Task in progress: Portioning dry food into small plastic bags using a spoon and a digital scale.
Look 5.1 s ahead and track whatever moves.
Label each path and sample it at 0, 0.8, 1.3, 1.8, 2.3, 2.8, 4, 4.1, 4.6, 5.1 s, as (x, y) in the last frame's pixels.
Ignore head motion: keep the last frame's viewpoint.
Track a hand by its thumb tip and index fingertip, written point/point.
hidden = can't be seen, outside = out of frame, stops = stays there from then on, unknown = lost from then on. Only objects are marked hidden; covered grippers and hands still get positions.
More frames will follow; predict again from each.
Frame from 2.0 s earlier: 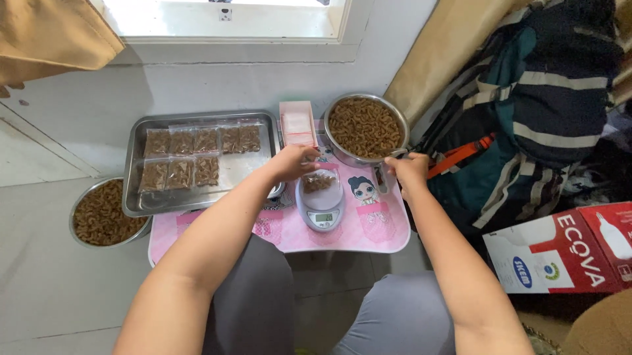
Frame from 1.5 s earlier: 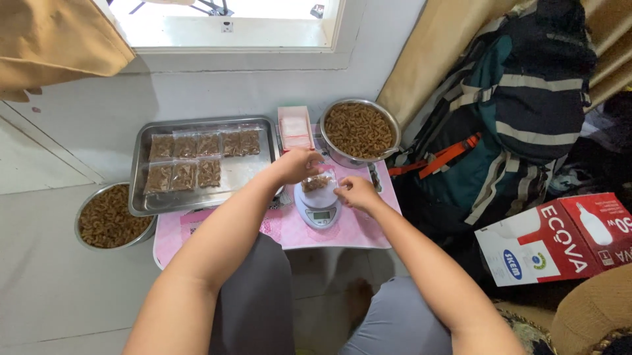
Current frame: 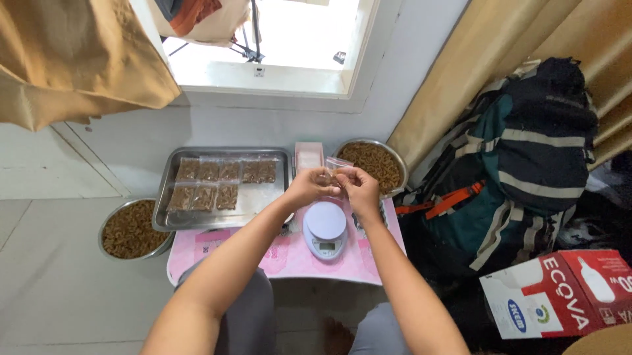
small clear zip bag of dry food: (333, 175) (324, 174) (313, 168) (304, 167) (301, 167) (296, 165) (306, 168) (306, 167) (310, 164) (312, 165)
left hand: (345, 194)/(339, 181) (325, 165)/(322, 163) (318, 161)/(312, 147) (308, 160)/(306, 160) (300, 154)/(300, 156) (296, 149)/(293, 147) (306, 152)/(304, 154) (306, 150)/(305, 155) (309, 145)/(308, 151) (310, 145)/(310, 151)
right hand: (336, 174)/(339, 170) (333, 162)/(331, 165) (320, 157)/(320, 158) (302, 157)/(303, 154) (298, 155)/(301, 155) (301, 150)/(301, 152) (306, 147)/(308, 151) (303, 146)/(305, 149) (310, 146)/(310, 149) (309, 145)/(311, 148)

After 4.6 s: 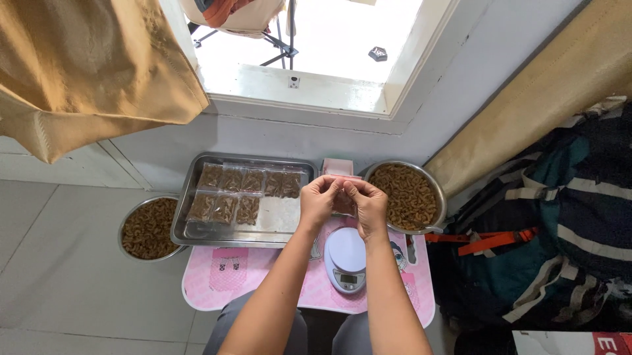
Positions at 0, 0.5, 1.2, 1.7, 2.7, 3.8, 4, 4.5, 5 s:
small clear zip bag of dry food: (344, 197) (345, 198) (347, 200) (345, 199) (346, 197) (343, 187) stops
left hand: (344, 177)/(343, 182) (347, 178)/(345, 183) (347, 177)/(346, 186) (340, 175)/(345, 180) (342, 176)/(346, 178) (344, 198)/(337, 179) (350, 202)/(342, 179) (348, 196)/(339, 173) (344, 188)/(341, 177)

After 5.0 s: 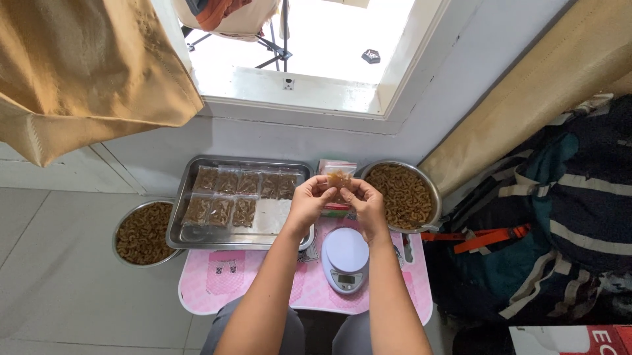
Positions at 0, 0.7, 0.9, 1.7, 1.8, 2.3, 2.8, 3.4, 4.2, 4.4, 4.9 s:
small clear zip bag of dry food: (339, 184) (340, 193) (339, 193) (327, 199) (324, 200) (288, 198) (269, 209) (265, 214) stops
left hand: (340, 188)/(338, 178) (345, 184)/(345, 188) (348, 181)/(346, 187) (328, 182)/(328, 187) (327, 183)/(326, 188) (288, 204)/(283, 190) (264, 218)/(259, 202) (261, 210)/(261, 206) (264, 201)/(266, 195) (271, 197)/(272, 192) (299, 192)/(302, 186)
right hand: (339, 186)/(340, 184) (345, 180)/(345, 181) (342, 179)/(343, 177) (326, 191)/(329, 189) (323, 190)/(324, 188) (289, 192)/(290, 192) (270, 220)/(280, 199) (269, 215)/(267, 202) (285, 201)/(281, 193) (329, 191)/(323, 178) (336, 191)/(338, 183)

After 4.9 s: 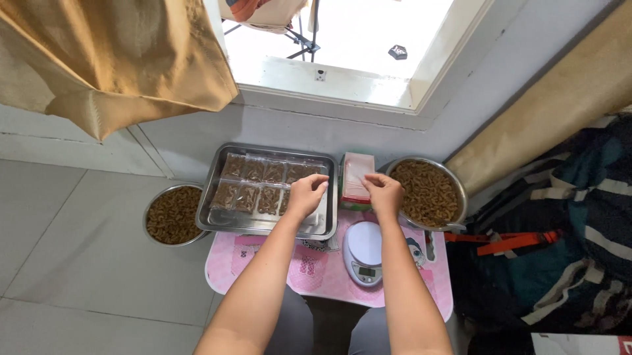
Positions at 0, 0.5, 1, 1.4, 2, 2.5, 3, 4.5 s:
small clear zip bag: (359, 177) (373, 194) (395, 202) (405, 201) (416, 204) (398, 198) (387, 189) (389, 200)
metal spoon with white handle: (450, 227) (450, 227) (450, 227) (450, 227) hidden hidden (448, 209) (442, 196)
left hand: (326, 182)/(328, 177) (379, 184)/(378, 189) (394, 197)/(394, 197) (409, 202)/(403, 203) (416, 208)/(426, 194) (403, 201)/(405, 187) (396, 192)/(389, 174) (397, 209)/(398, 188)
right hand: (362, 184)/(365, 176) (376, 191)/(384, 177) (409, 196)/(399, 195) (414, 204)/(410, 197) (422, 201)/(421, 199) (434, 195)/(438, 194) (444, 202)/(443, 209) (459, 191)/(453, 189)

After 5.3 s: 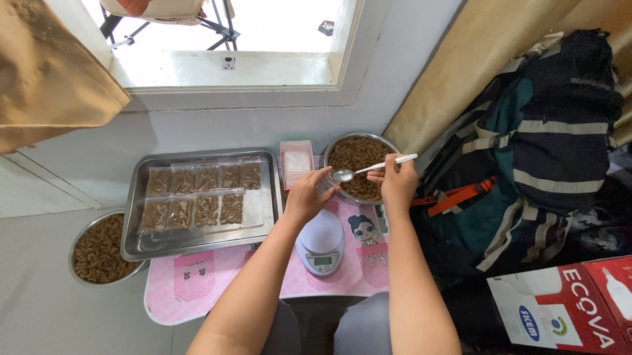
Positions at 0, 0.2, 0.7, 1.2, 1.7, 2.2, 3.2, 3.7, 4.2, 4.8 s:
right hand: (391, 158)/(385, 159) (401, 156)/(396, 156) (380, 169)/(375, 171) (394, 168)/(388, 171) (388, 158)/(385, 156) (393, 157)/(387, 154) (390, 170)/(383, 172) (397, 158)/(390, 159) stops

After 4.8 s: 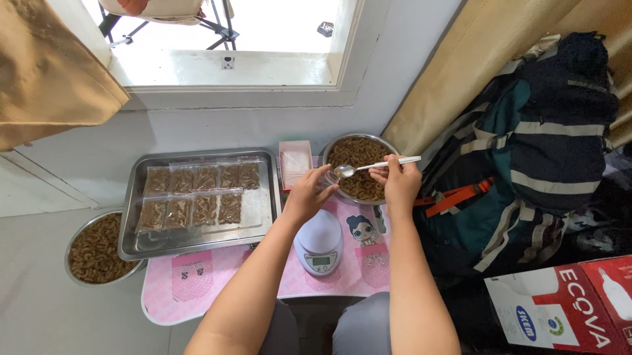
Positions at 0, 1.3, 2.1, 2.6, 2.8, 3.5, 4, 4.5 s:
left hand: (337, 186)/(330, 166) (336, 185)/(329, 166) (338, 187)/(331, 166) (338, 187)/(331, 166) (338, 186)/(330, 165) (330, 174)/(326, 159) (337, 180)/(328, 162) (339, 186)/(332, 167)
right hand: (392, 158)/(385, 158) (385, 171)/(378, 172) (390, 160)/(383, 161) (391, 158)/(383, 160) (390, 157)/(383, 158) (379, 170)/(373, 171) (392, 169)/(385, 171) (391, 159)/(384, 160)

